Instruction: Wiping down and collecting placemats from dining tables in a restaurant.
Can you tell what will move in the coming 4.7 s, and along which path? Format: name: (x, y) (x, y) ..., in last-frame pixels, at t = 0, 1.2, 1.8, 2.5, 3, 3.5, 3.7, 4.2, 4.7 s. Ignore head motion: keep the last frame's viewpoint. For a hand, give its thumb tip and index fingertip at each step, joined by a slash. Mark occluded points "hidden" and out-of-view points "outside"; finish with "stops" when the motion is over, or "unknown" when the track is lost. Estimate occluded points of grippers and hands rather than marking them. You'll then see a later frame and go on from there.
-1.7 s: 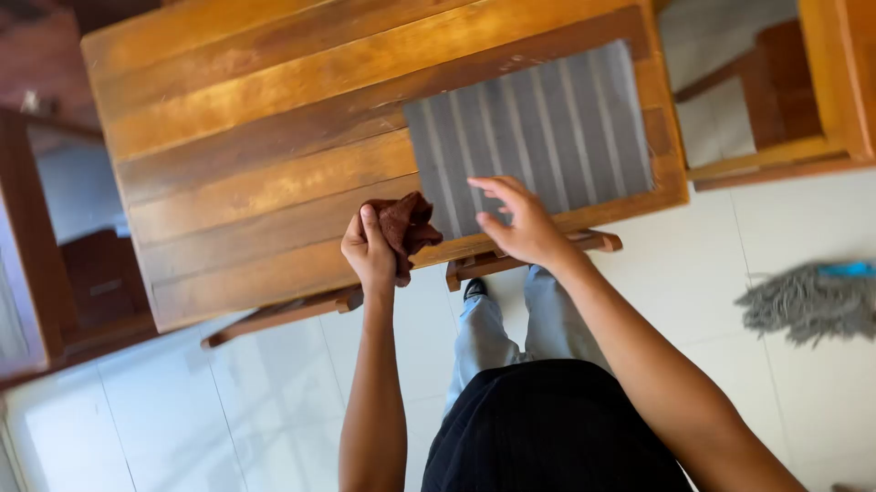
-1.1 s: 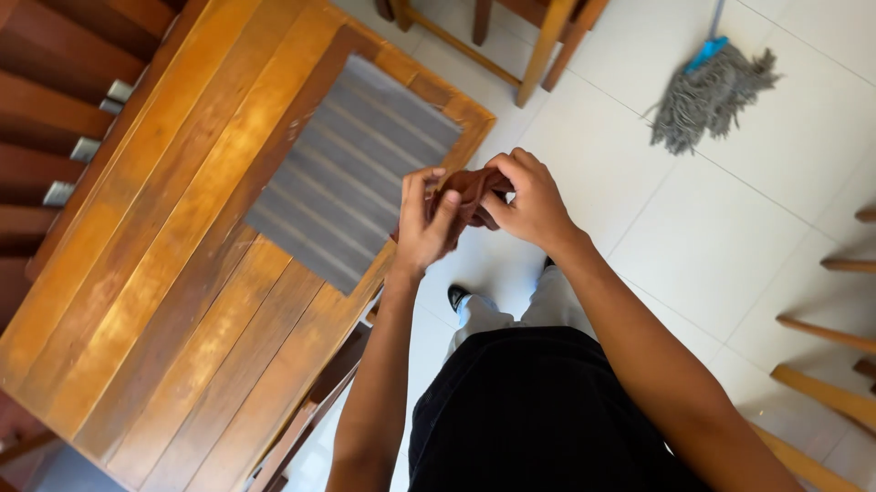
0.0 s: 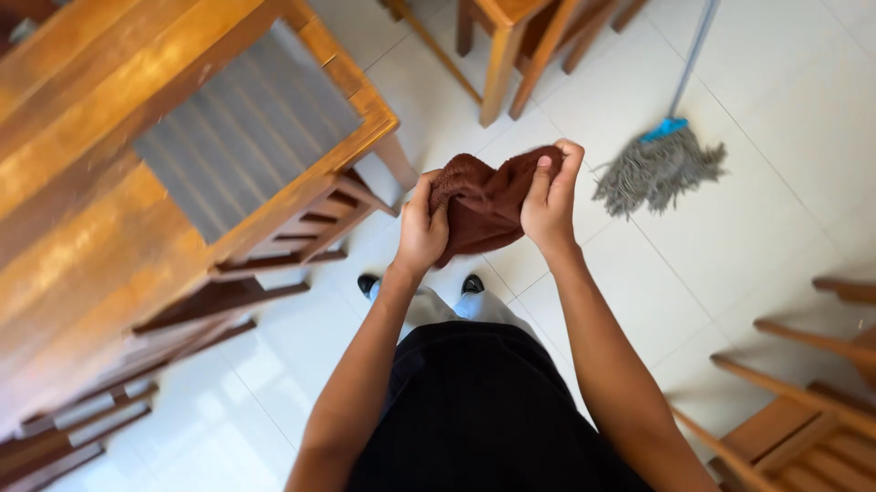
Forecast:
brown cleaning cloth: (486, 202) outside outside outside outside outside outside outside outside
left hand: (443, 196)/(449, 174) outside outside outside outside outside outside outside outside
right hand: (546, 157)/(550, 147) (183, 473)/(175, 465) outside outside outside outside outside outside outside

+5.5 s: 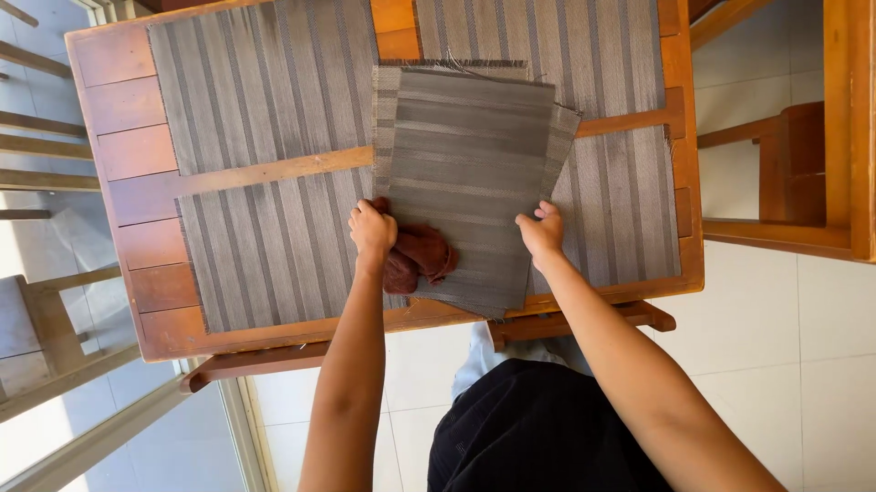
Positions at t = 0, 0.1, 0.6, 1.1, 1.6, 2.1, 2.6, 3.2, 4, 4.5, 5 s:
brown cleaning cloth: (416, 256) (415, 256) (426, 262) (464, 256) (583, 251) outside outside outside outside outside outside
stack of gray striped placemats: (468, 183) (467, 184) (470, 184) (508, 171) (572, 214) (842, 340) outside outside outside outside outside
gray striped placemat: (463, 191) (461, 192) (465, 190) (511, 178) (634, 236) outside outside outside outside outside outside
left hand: (381, 216)/(368, 207) (383, 217)/(370, 203) (412, 214)/(401, 205) (453, 198)/(453, 188) (602, 176)/(603, 165) outside outside outside outside outside outside
right hand: (520, 219)/(544, 202) (517, 215)/(540, 198) (527, 218)/(539, 202) (563, 218)/(590, 215) (701, 247)/(695, 236) outside outside outside outside outside outside

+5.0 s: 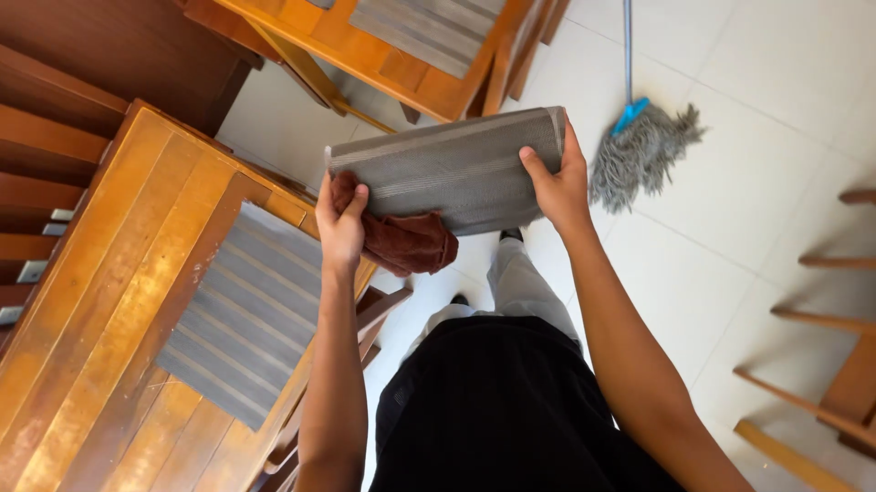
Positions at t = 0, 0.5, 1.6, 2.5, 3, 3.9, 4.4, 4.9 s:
brown cleaning cloth: (404, 241) (386, 108) (366, 83) (367, 76) (371, 81) (449, 147) (436, 210) (416, 239)
stack of gray striped placemats: (449, 174) (415, 51) (411, 12) (410, 2) outside outside outside hidden
gray striped placemat: (449, 176) (413, 30) outside outside outside (445, 41) (392, 116) (377, 152)
left hand: (362, 186)/(342, 157) (327, 56)/(298, 33) (337, 44)/(341, 33) (339, 41)/(339, 28) (351, 44)/(338, 35) (410, 119)/(406, 123) (389, 199)/(386, 204) (370, 226)/(371, 228)
right hand: (525, 150)/(555, 109) outside (453, 37)/(479, 22) (439, 43)/(475, 21) (447, 15)/(458, 5) (516, 53)/(504, 44) (469, 103)/(455, 93) (449, 141)/(434, 131)

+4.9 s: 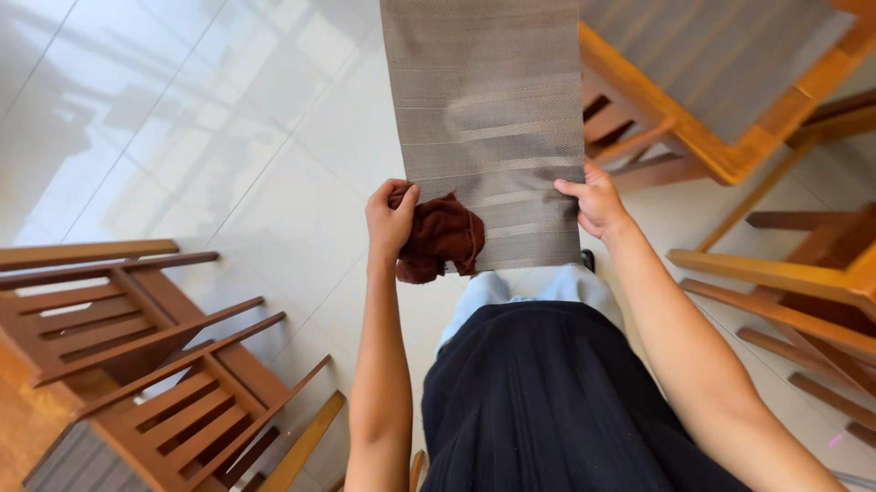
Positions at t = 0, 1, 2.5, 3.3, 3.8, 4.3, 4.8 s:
brown cleaning cloth: (439, 238) (354, 281) (227, 215) (217, 229) (148, 213) (90, 193) (100, 189)
gray striped placemat: (489, 130) (369, 185) (141, 167) stops
left hand: (414, 186)/(412, 187) (320, 236)/(321, 238) (194, 205)/(207, 205) (190, 188)/(206, 188) (118, 202)/(138, 188) (52, 191)/(66, 184) (107, 201)/(89, 178)
right hand: (556, 185)/(552, 163) (459, 213)/(453, 197) (250, 215)/(247, 211) (222, 198)/(230, 197) (178, 191)/(189, 180) (84, 167)/(101, 167) (81, 179)/(92, 171)

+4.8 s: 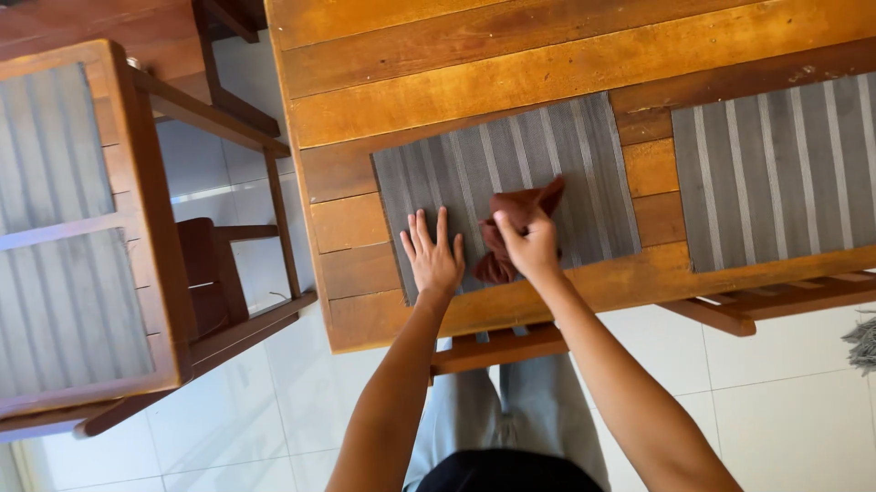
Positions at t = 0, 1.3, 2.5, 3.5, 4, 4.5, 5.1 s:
brown cleaning cloth: (517, 227) (498, 217) (421, 168) (408, 154) (529, 94) (526, 112) (454, 221)
left hand: (459, 235)/(440, 208) (458, 239)/(439, 205) (402, 183)/(389, 170) (400, 184)/(386, 169) (398, 183)/(387, 167) (397, 190)/(390, 170) (439, 190)/(460, 189)
right hand: (499, 215)/(500, 204) (459, 250)/(455, 238) (421, 197)/(423, 184) (413, 175)/(413, 168) (527, 108)/(526, 107) (527, 131)/(526, 131) (447, 226)/(449, 206)

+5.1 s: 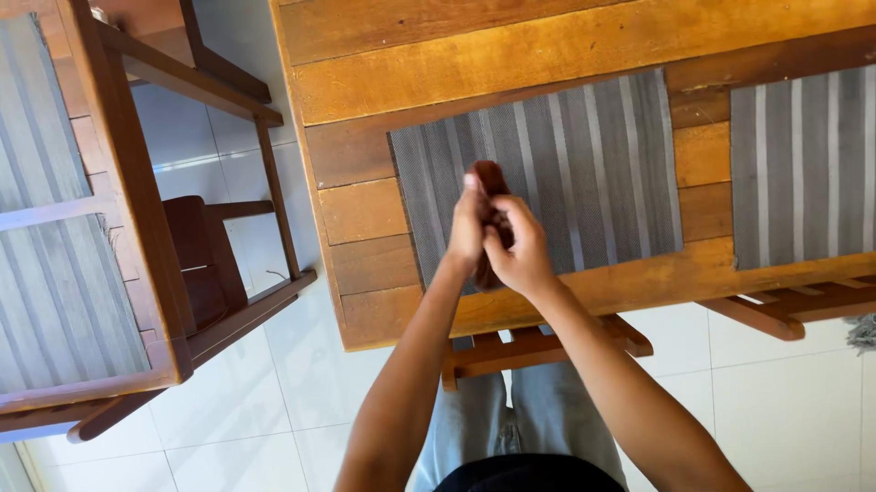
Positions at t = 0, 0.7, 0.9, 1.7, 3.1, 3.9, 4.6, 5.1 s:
brown cleaning cloth: (490, 219) (529, 217) (468, 215) (458, 213) (499, 155) (415, 321) (362, 327) (434, 304)
gray striped placemat: (537, 178) (537, 178) (537, 178) (537, 178) (537, 178) (538, 221) (529, 210) (529, 210)
left hand: (470, 181)/(492, 179) (566, 230)/(564, 194) (479, 247)/(473, 211) (479, 220)/(478, 194) (566, 157)/(562, 128) (351, 300)/(360, 306) (449, 318)/(408, 240) (448, 260)/(436, 252)
right hand: (487, 228)/(490, 206) (597, 208)/(593, 178) (598, 209)/(595, 178) (589, 206)/(593, 173) (587, 211)/(598, 168) (576, 234)/(581, 199) (528, 265)/(565, 216) (552, 271)/(571, 236)

